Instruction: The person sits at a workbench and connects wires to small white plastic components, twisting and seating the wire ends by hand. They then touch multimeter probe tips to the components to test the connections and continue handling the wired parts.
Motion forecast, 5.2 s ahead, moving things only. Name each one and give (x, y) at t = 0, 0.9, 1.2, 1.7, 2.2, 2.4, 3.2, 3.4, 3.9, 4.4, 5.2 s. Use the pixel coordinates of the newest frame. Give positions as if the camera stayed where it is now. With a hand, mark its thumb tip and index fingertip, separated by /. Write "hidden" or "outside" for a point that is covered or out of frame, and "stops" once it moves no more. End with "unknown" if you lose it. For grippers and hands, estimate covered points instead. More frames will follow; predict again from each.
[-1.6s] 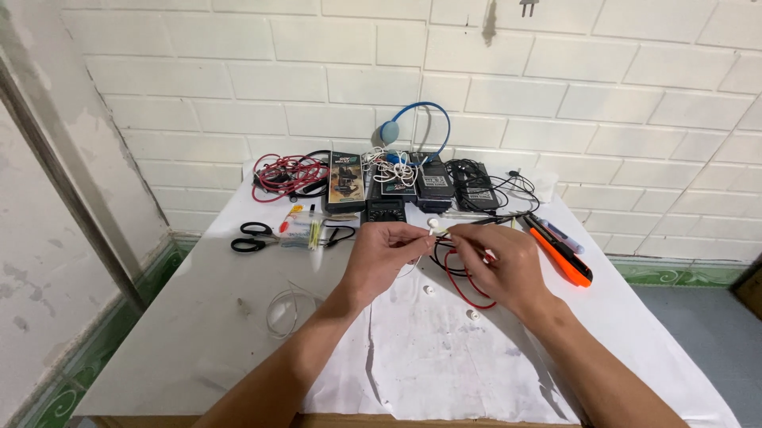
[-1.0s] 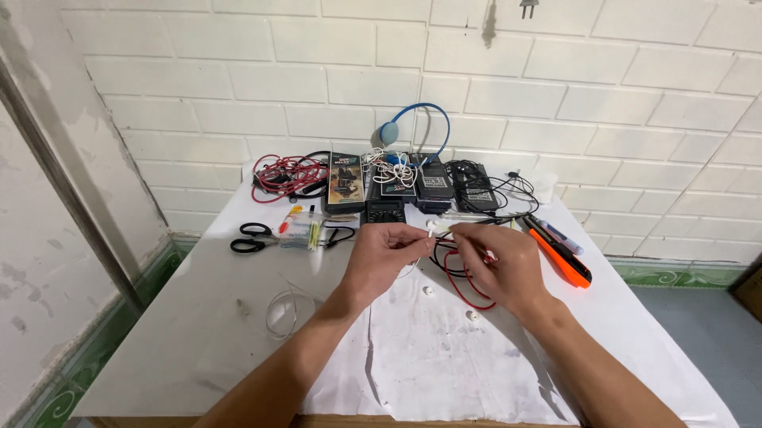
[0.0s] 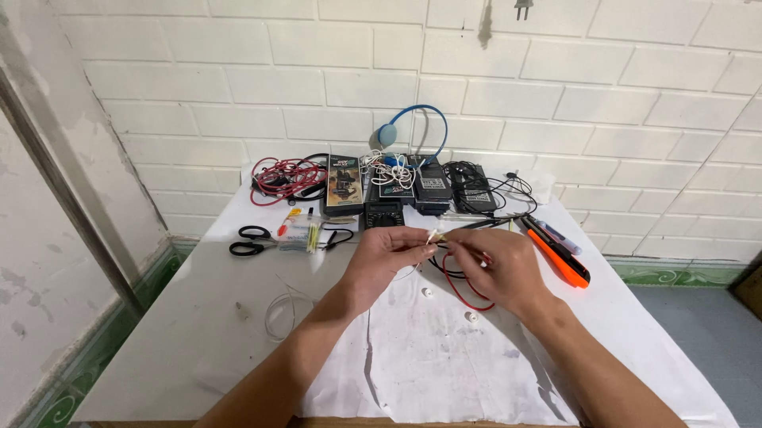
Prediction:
yellow cotton swab: (444, 239) (446, 234) (446, 235) (454, 230) (454, 217) (448, 238) (454, 231) (447, 232) stops
left hand: (433, 250)/(433, 235) (428, 240)/(435, 238) (425, 238)/(433, 235) (420, 233)/(429, 227) (413, 218)/(429, 230) (412, 221)/(424, 229) (425, 236)/(427, 233) (417, 231)/(420, 228) (408, 227)/(416, 225) (417, 228)/(420, 227) (415, 229)/(418, 229)
right hand: (454, 245)/(445, 236) (454, 243)/(447, 236) (453, 243)/(448, 235) (462, 231)/(457, 225) (465, 238)/(455, 225) (457, 239)/(443, 231) (463, 226)/(448, 230) (459, 232)/(447, 218) (460, 239)/(450, 228) (456, 237)/(447, 227) (457, 242)/(450, 234)

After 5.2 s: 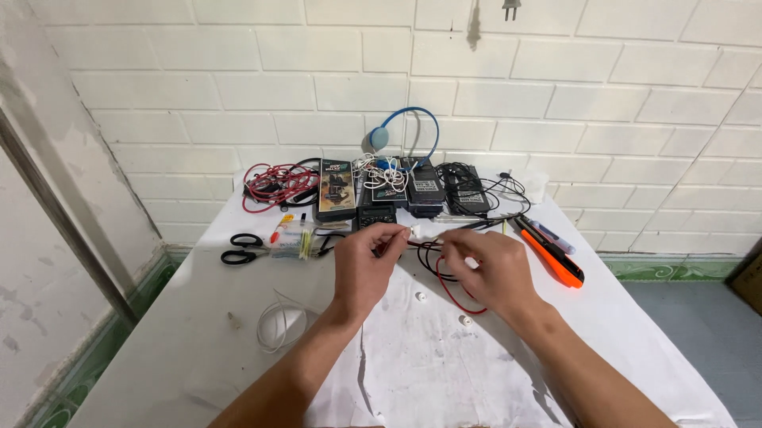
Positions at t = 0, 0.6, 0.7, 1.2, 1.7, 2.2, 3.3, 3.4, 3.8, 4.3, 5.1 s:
yellow cotton swab: (435, 240) (426, 244) (429, 242) (428, 245) (429, 239) (431, 239) (437, 237) (432, 236) (433, 240) (462, 213) (469, 222)
left hand: (405, 233)/(408, 233) (405, 232)/(412, 236) (409, 235)/(416, 244) (410, 236)/(417, 244) (410, 235)/(417, 245) (411, 236)/(415, 241) (413, 236)/(419, 237) (414, 237)/(421, 236) (412, 236)/(417, 235) (408, 234)/(416, 240) (417, 244)/(425, 250)
right hand: (447, 244)/(440, 237) (435, 248)/(427, 239) (439, 246)/(431, 235) (437, 250)/(430, 239) (440, 248)/(432, 241) (440, 248)/(433, 238) (444, 241)/(436, 229) (440, 247)/(431, 233) (441, 249)/(434, 241) (453, 227)/(456, 219) (466, 222)/(466, 218)

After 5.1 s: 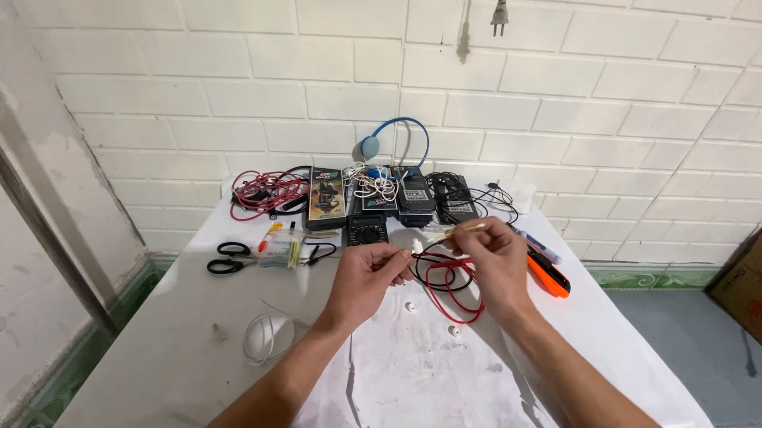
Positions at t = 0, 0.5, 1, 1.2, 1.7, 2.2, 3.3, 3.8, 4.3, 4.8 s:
white wired earbud: (417, 247) (418, 246) (419, 247) (415, 244) (420, 245) (407, 234) (411, 237) (412, 239) (406, 234) (405, 234)
yellow cotton swab: (458, 233) (451, 236) (454, 233) (449, 239) (448, 236) (437, 242) (451, 240) (443, 241) (436, 244) (429, 249)
left hand: (407, 254)/(415, 260) (408, 254)/(415, 261) (408, 255)/(416, 263) (406, 252)/(413, 258) (409, 251)/(414, 252) (397, 244)/(403, 240) (401, 245)/(406, 243) (405, 249)/(407, 245) (398, 245)/(402, 241) (397, 245)/(400, 242)
right hand: (455, 233)/(456, 229) (449, 237)/(449, 232) (457, 229)/(455, 229) (450, 238)/(449, 234) (447, 239)/(446, 234) (444, 246)/(441, 239) (455, 245)/(446, 238) (449, 246)/(443, 241) (442, 243)/(440, 243) (434, 255)/(425, 248)

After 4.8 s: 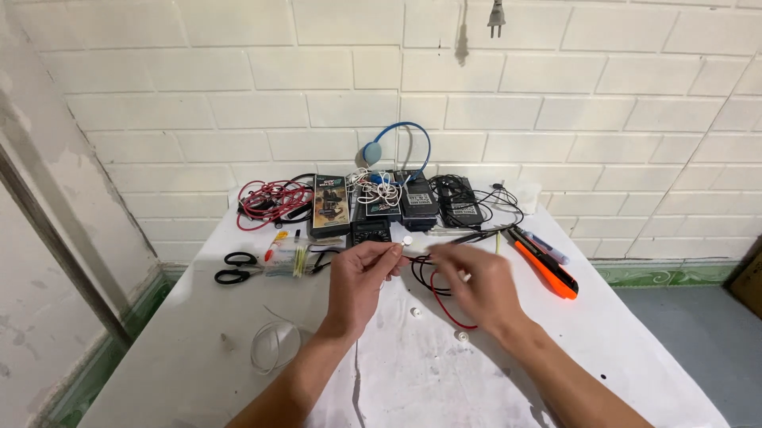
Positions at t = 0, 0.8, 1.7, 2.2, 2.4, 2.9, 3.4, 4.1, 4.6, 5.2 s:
white wired earbud: (407, 240) (416, 248) stops

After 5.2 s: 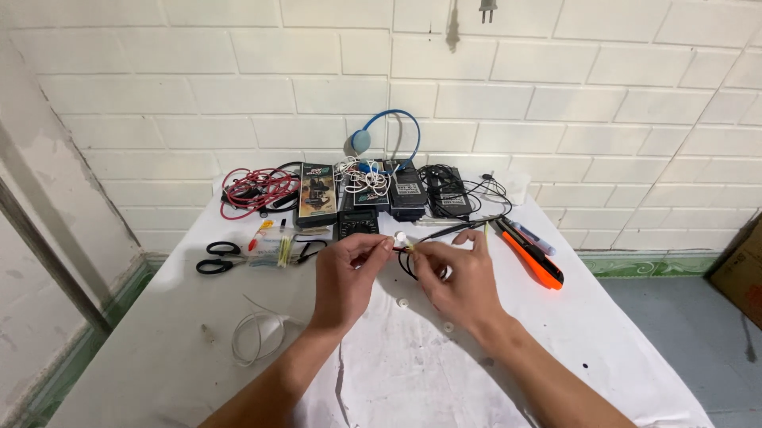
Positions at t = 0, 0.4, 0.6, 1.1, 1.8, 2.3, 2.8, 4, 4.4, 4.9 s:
yellow cotton swab: (412, 245) (412, 245) (411, 245) (408, 250) (413, 241) (411, 245) (413, 247) (442, 224) stops
right hand: (417, 257)/(411, 255) (413, 254)/(407, 251) (412, 253)/(407, 251) (412, 261)/(405, 256) (415, 250)/(409, 248) (416, 254)/(410, 254) (417, 255)/(412, 252) (432, 224)/(438, 214) (439, 222)/(442, 214) (445, 222)/(445, 215)

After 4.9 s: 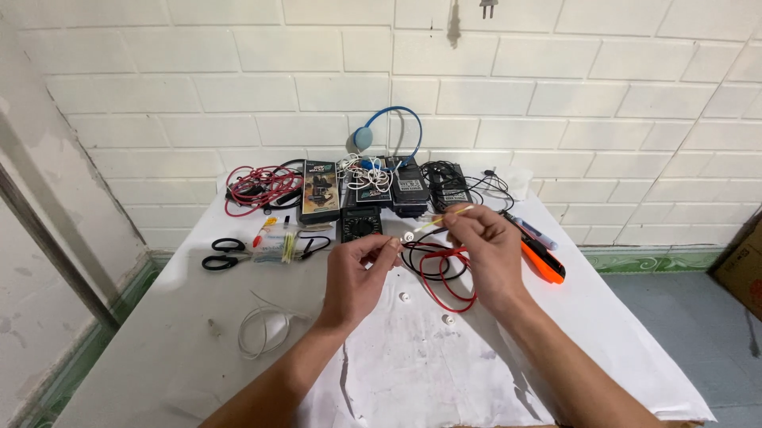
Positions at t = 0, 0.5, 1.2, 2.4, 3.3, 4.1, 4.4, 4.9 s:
left hand: (395, 242)/(404, 246) (397, 243)/(406, 246) (396, 241)/(405, 246) (400, 246)/(409, 256) (402, 247)/(409, 263) (402, 248)/(410, 262) (404, 249)/(410, 259) (400, 245)/(410, 253)

